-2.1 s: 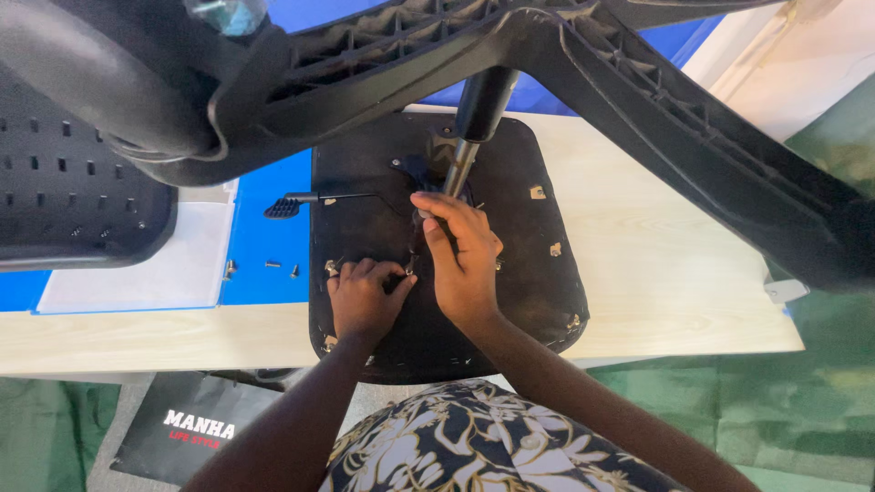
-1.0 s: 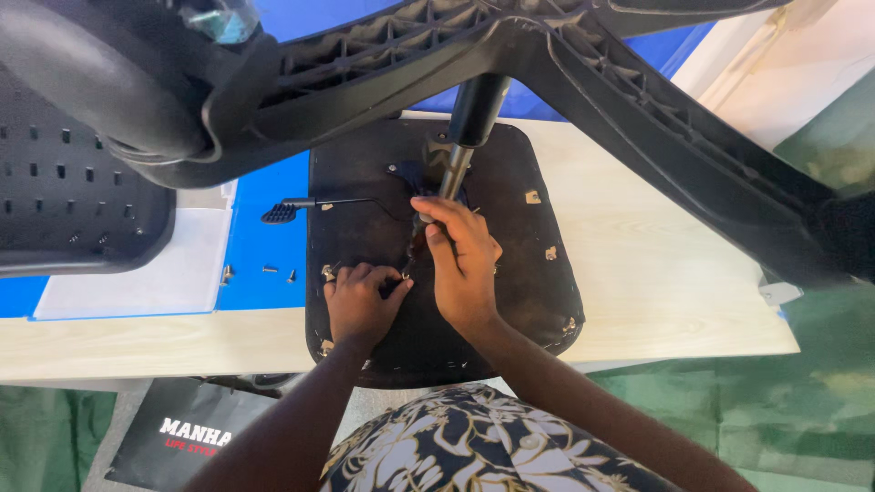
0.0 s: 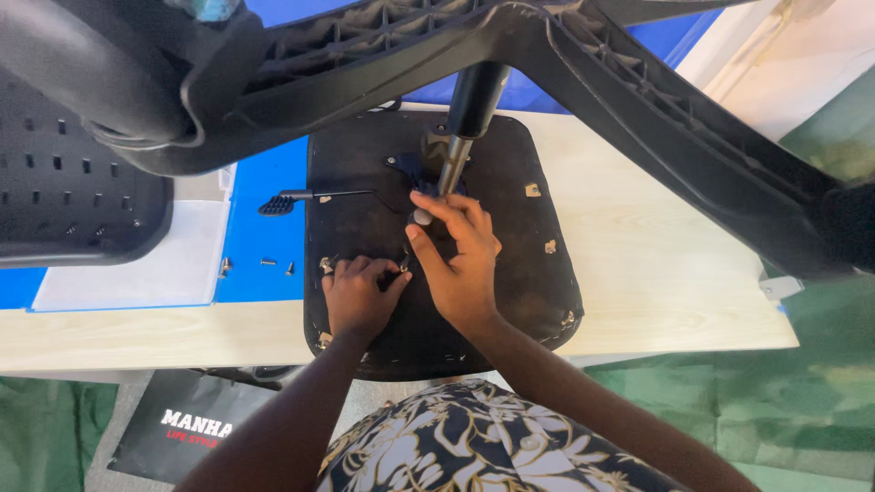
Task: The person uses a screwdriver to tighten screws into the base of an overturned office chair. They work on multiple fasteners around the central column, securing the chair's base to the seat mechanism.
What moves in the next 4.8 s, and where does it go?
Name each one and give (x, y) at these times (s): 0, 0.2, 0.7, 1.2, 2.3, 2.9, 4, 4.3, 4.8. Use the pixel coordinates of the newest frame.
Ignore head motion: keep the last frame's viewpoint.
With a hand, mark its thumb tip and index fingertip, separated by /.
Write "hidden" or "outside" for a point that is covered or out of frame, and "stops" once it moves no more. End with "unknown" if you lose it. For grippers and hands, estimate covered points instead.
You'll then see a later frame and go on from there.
right hand: (409, 231)/(416, 200) (426, 228)/(413, 200) (424, 227)/(415, 199) (424, 223)/(418, 195) (423, 222)/(416, 192) (427, 222)/(413, 198) (428, 220)/(420, 191) (404, 227)/(410, 204) (410, 226)/(414, 203)

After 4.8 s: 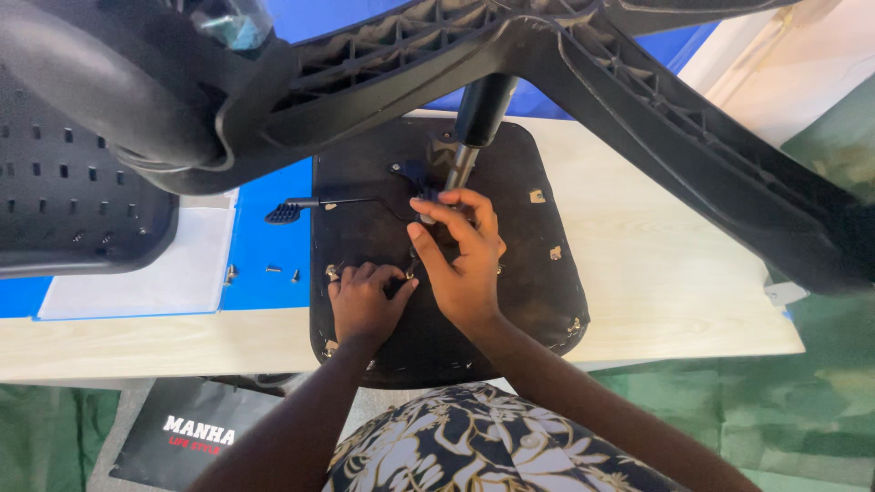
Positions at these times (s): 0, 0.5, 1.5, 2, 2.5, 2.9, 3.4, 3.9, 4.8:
right hand: (415, 231)/(418, 208) (426, 225)/(419, 200) (429, 221)/(419, 200) (436, 226)/(430, 200) (424, 232)/(428, 203) (412, 234)/(418, 211) (407, 238)/(411, 213) (410, 234)/(412, 209) (426, 224)/(417, 200)

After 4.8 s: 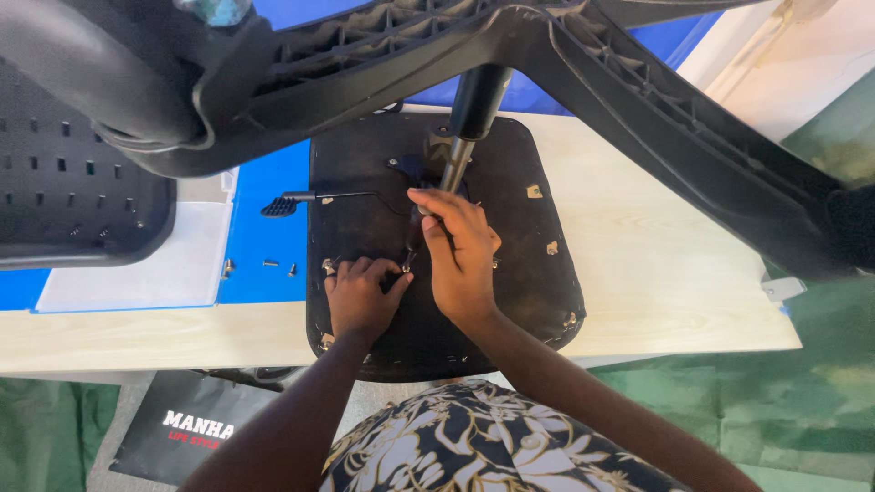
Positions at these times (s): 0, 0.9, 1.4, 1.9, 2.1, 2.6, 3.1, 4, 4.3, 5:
right hand: (424, 218)/(414, 194) (401, 232)/(407, 208) (403, 231)/(409, 206) (414, 223)/(410, 202) (408, 225)/(408, 203) (411, 219)/(409, 200) (411, 219)/(411, 196) (424, 211)/(420, 188) (429, 212)/(424, 182) (419, 213)/(421, 191)

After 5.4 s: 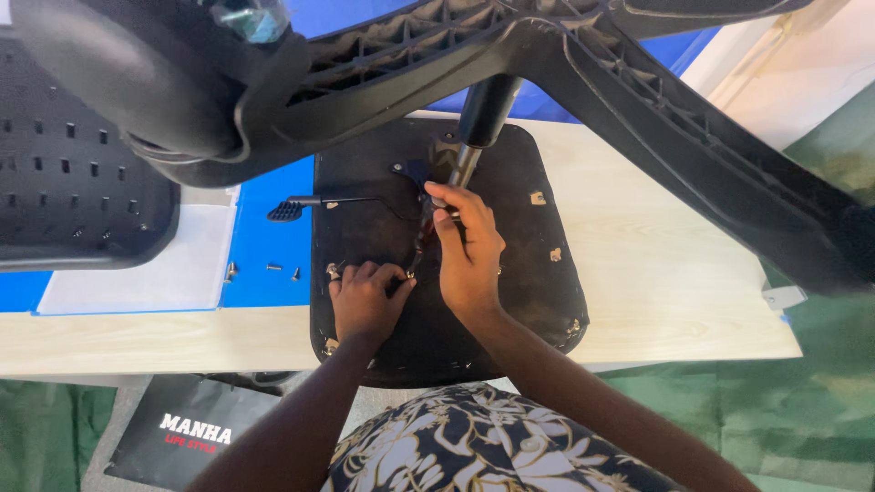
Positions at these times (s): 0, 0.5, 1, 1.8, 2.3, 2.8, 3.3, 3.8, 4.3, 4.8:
right hand: (437, 211)/(432, 187) (434, 216)/(429, 190) (441, 211)/(438, 187) (439, 212)/(439, 188) (439, 214)/(441, 185) (432, 213)/(437, 188) (439, 210)/(442, 182) (437, 208)/(438, 181) (430, 211)/(437, 182) (418, 212)/(423, 191)

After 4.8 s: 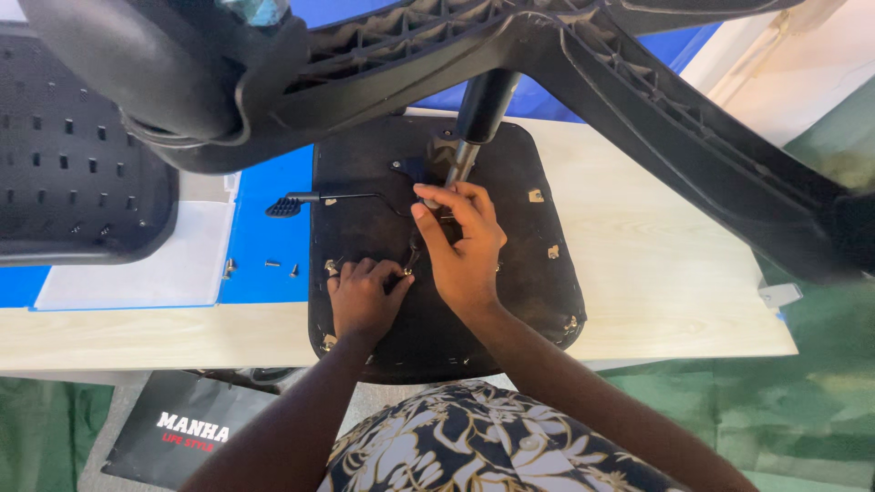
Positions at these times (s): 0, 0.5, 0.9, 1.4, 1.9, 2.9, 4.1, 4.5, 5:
screwdriver with dark red handle: (422, 228) (421, 227) (423, 229) (481, 223) (498, 237) (506, 243) (502, 246) stops
long metal screw: (407, 272) (409, 275) (407, 275) (399, 269) (387, 261) (362, 275) stops
left hand: (410, 281)/(397, 277) (411, 284)/(399, 275) (409, 282)/(402, 274) (408, 275)/(392, 277) (393, 264)/(384, 256) (472, 308)/(457, 262) (465, 296)/(459, 266) (463, 293)/(459, 264) (470, 280)/(463, 258)
right hand: (417, 209)/(421, 188) (414, 214)/(419, 190) (430, 209)/(431, 187) (480, 215)/(483, 194) (485, 238)/(507, 205) (504, 235)/(523, 200) (500, 240)/(518, 204) (500, 239)/(518, 205) (508, 222)/(508, 197)

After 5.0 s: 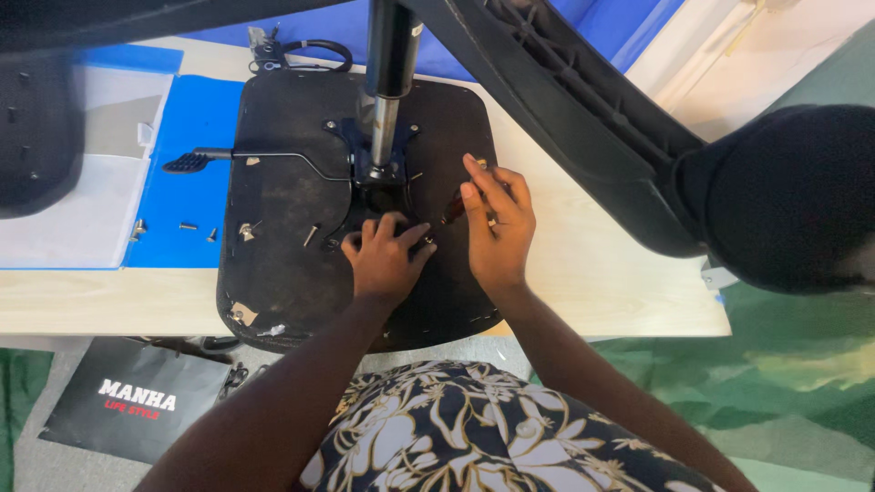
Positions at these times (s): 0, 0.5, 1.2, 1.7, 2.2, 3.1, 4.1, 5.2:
screwdriver with dark red handle: (457, 208) (457, 226) (456, 222) (454, 217) (444, 212) (450, 212) (435, 211) (435, 208)
black five-leg wheeled chair base: (421, 3) (421, 3) outside outside stops
left hand: (430, 253)/(423, 230) (448, 244)/(437, 243) (449, 241)/(442, 240) (442, 242)/(436, 238) (422, 251)/(418, 237) stops
right hand: (466, 189)/(467, 162) (479, 180)/(489, 164) (629, 112)/(576, 120) (430, 196)/(444, 178) (440, 202)/(453, 180) (460, 179)/(453, 187) (418, 202)/(439, 179) (436, 195)/(438, 177)

